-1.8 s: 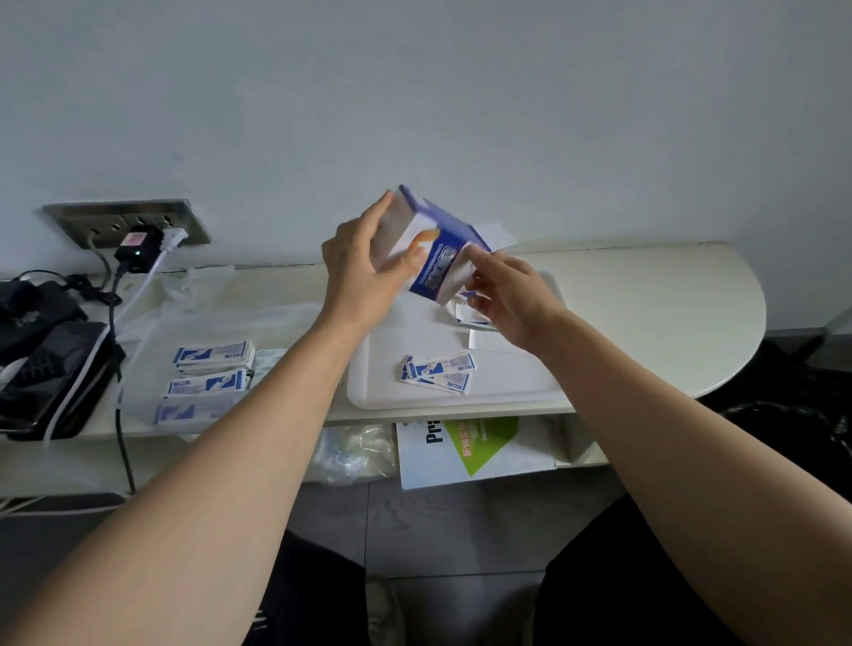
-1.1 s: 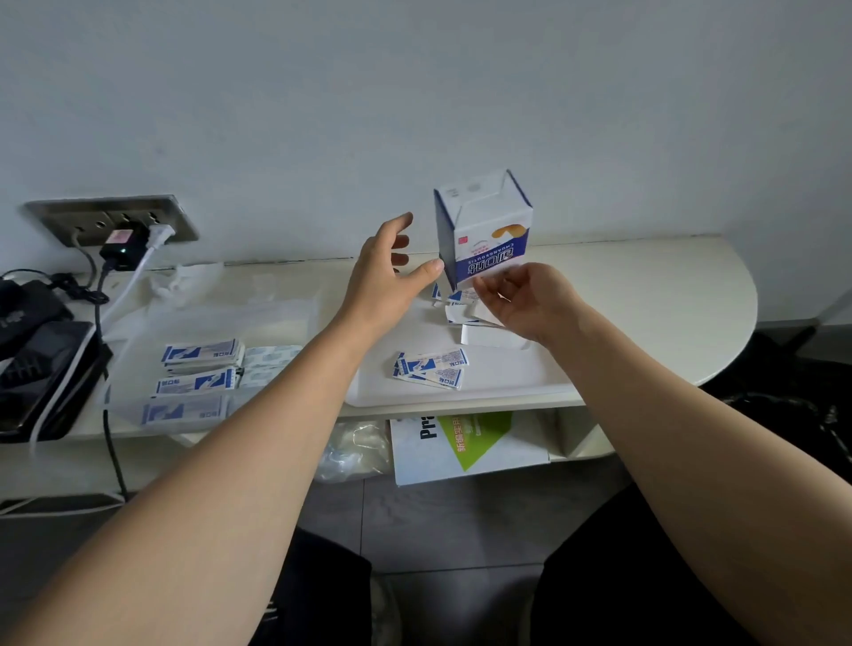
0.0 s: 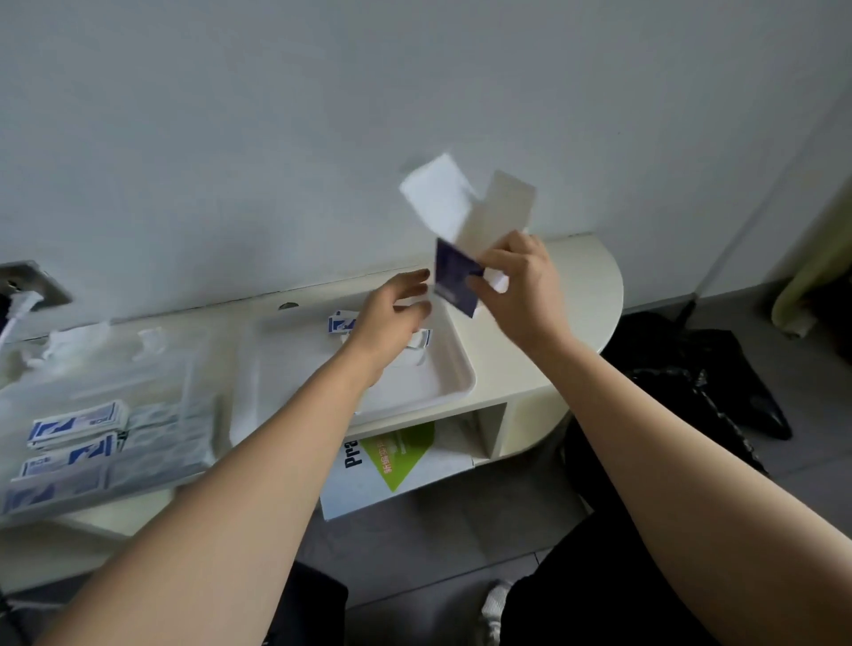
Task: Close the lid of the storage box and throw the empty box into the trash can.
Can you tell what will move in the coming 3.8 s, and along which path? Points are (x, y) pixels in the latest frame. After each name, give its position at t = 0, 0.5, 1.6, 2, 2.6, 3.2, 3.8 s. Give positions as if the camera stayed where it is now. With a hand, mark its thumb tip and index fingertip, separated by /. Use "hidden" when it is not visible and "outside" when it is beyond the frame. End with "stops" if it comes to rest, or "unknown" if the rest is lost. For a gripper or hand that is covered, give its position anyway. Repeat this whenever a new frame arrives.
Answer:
blue and white cardboard bandage box: (473, 260) (520, 268) (525, 282) stops
stack of blue and white bandages: (344, 395) (344, 395) (360, 326) (341, 302) (340, 354) (341, 351) (337, 369)
left hand: (423, 304)/(431, 274) (365, 331)/(376, 322) (325, 352)/(321, 337) (322, 315)/(312, 304) (322, 369)/(322, 363) (305, 378)/(302, 373) (310, 379)/(307, 379)
right hand: (475, 279)/(474, 273) (488, 276)/(486, 249) (363, 324)/(374, 311) (343, 311)/(347, 316) (334, 350)/(344, 361) (337, 346)/(347, 353) (330, 370)/(332, 373)

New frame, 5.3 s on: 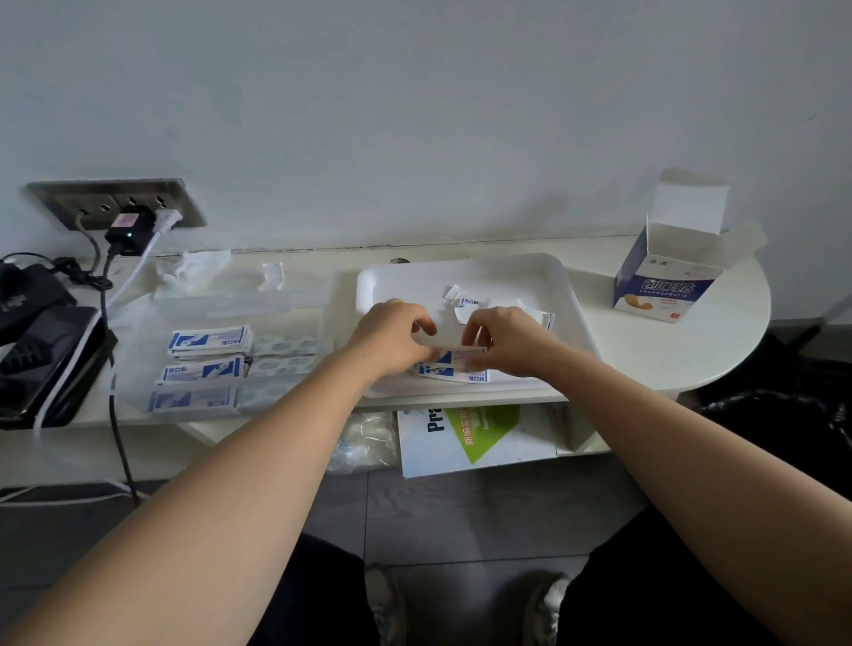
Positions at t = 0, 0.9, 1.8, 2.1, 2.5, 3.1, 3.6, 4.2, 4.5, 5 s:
stack of blue and white bandages: (450, 350) (454, 338) (458, 354) (462, 355) (459, 354) (459, 350) (457, 346) (422, 326) (334, 308) (205, 317)
left hand: (438, 352)/(433, 330) (437, 361)/(433, 336) (437, 366)/(439, 350) (440, 364)/(442, 347) (438, 365)/(444, 348) (445, 345)/(437, 350) (439, 335)/(427, 354) (410, 304)/(419, 328) (315, 288)/(321, 306) (181, 305)/(189, 307)
right hand: (465, 362)/(467, 344) (459, 344)/(466, 339) (482, 372)/(483, 349) (484, 371)/(485, 342) (482, 364)/(477, 342) (487, 350)/(483, 347) (491, 350)/(482, 351) (452, 327)/(454, 326) (371, 320)/(371, 315) (234, 304)/(246, 309)

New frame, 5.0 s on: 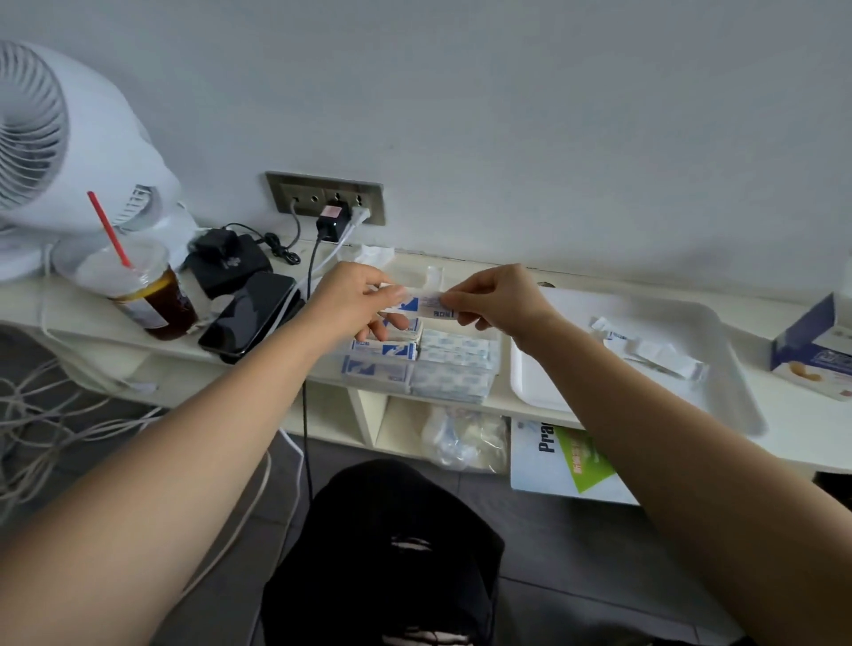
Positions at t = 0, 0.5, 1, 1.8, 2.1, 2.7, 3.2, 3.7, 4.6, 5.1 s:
stack of blue and white bandages: (419, 305) (383, 309) (381, 335) (381, 346) stops
stack of blue and white bandages: (664, 357) (664, 357) (664, 357) (664, 357) (664, 357) (647, 347) (648, 346) (672, 340) (652, 355) (661, 365)
left hand: (402, 292)/(405, 294) (358, 286)/(352, 301) (348, 311)/(338, 311) (348, 310)/(342, 314) (375, 283)/(374, 280) (615, 346)/(616, 335) (616, 348)/(618, 330) (619, 353)/(621, 337) (607, 371)/(613, 360) (601, 378)/(606, 363)
right hand: (443, 299)/(448, 305) (418, 312)/(420, 309) (406, 346)/(411, 342) (407, 347)/(411, 342) (439, 288)/(437, 297) (653, 363)/(659, 344) (655, 355)/(657, 342) (675, 328)/(659, 339) (649, 386)/(655, 374) (664, 374)/(666, 366)

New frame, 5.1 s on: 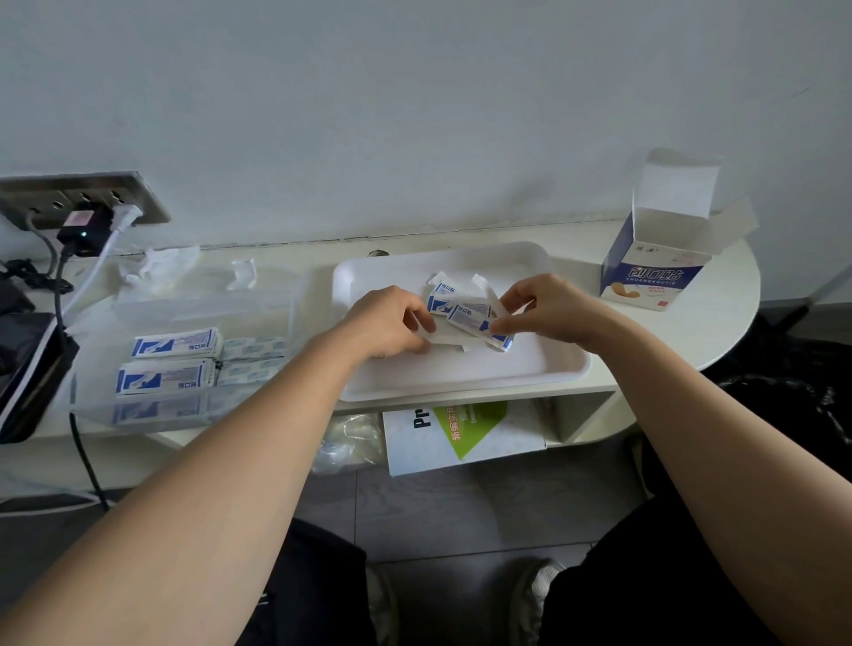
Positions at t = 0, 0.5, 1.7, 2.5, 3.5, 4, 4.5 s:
stack of blue and white bandages: (479, 321) (486, 317) (475, 319) (465, 315) (414, 338) (415, 335) (385, 298)
left hand: (430, 347)/(435, 329) (425, 338)/(432, 337) (436, 310)/(446, 297) (434, 311)/(442, 295) (388, 332)/(398, 324) (393, 332)/(399, 327) (358, 291)/(373, 299)
right hand: (489, 328)/(494, 318) (498, 319)/(489, 320) (499, 350)/(507, 335) (489, 335)/(496, 323) (433, 349)/(429, 335) (448, 342)/(444, 341) (412, 300)/(410, 302)

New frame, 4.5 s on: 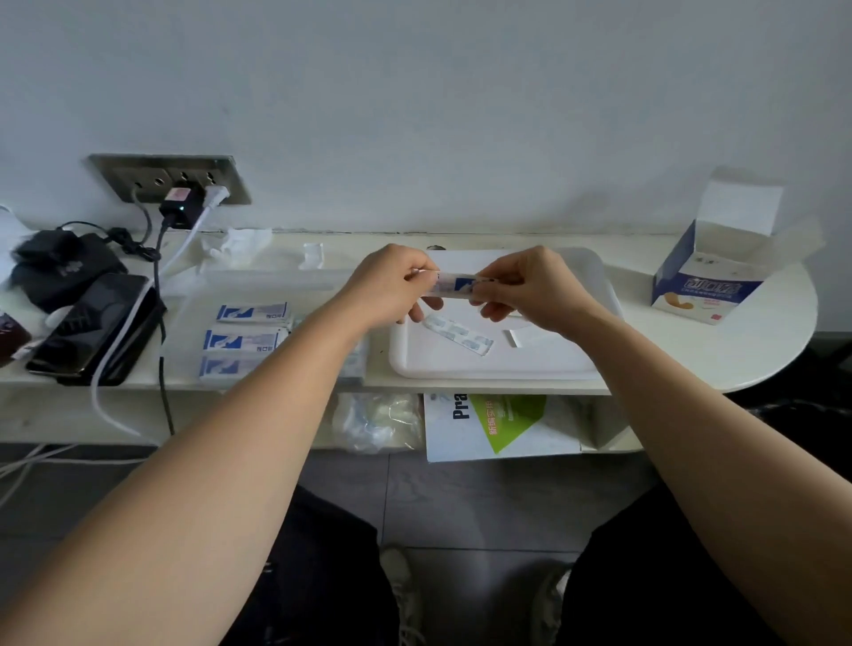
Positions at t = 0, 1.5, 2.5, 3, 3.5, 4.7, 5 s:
stack of blue and white bandages: (455, 284) (241, 346) stops
pale patterned bandages: (459, 333) (459, 333) (494, 336) (497, 336) (508, 323) (467, 331) (492, 319)
left hand: (430, 275)/(443, 284) (178, 318)/(178, 326) (468, 334)/(479, 319) (493, 347)/(491, 324) (503, 295)/(507, 335) (450, 338)/(454, 319) (477, 332)/(483, 316)
right hand: (477, 289)/(474, 291) (255, 350)/(268, 337) (524, 351)/(518, 324) (510, 347)/(510, 327) (500, 308)/(506, 303) (476, 347)/(474, 328) (505, 326)/(515, 326)

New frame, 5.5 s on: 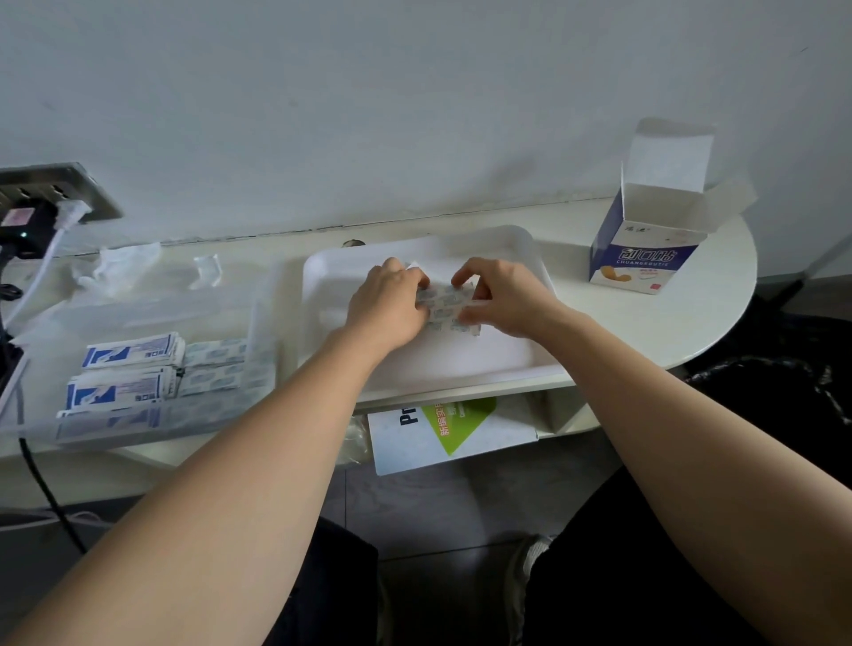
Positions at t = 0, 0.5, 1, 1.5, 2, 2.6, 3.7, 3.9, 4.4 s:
pale patterned bandages: (447, 308) (447, 321) (442, 325) (440, 326) (435, 319) (437, 331) (171, 376) (209, 396) (214, 403)
left hand: (420, 302)/(424, 277) (420, 315)/(431, 307) (409, 328)/(409, 324) (424, 343)/(416, 314) (410, 333)/(411, 313) (414, 328)/(420, 325) (161, 364)/(176, 362) (211, 391)/(211, 378) (217, 360)/(204, 373)
right hand: (460, 318)/(454, 288) (459, 320)/(463, 310) (457, 336)/(460, 323) (453, 346)/(461, 308) (445, 327)/(451, 311) (459, 336)/(459, 331) (225, 330)/(222, 323) (231, 354)/(232, 340) (247, 352)/(243, 343)

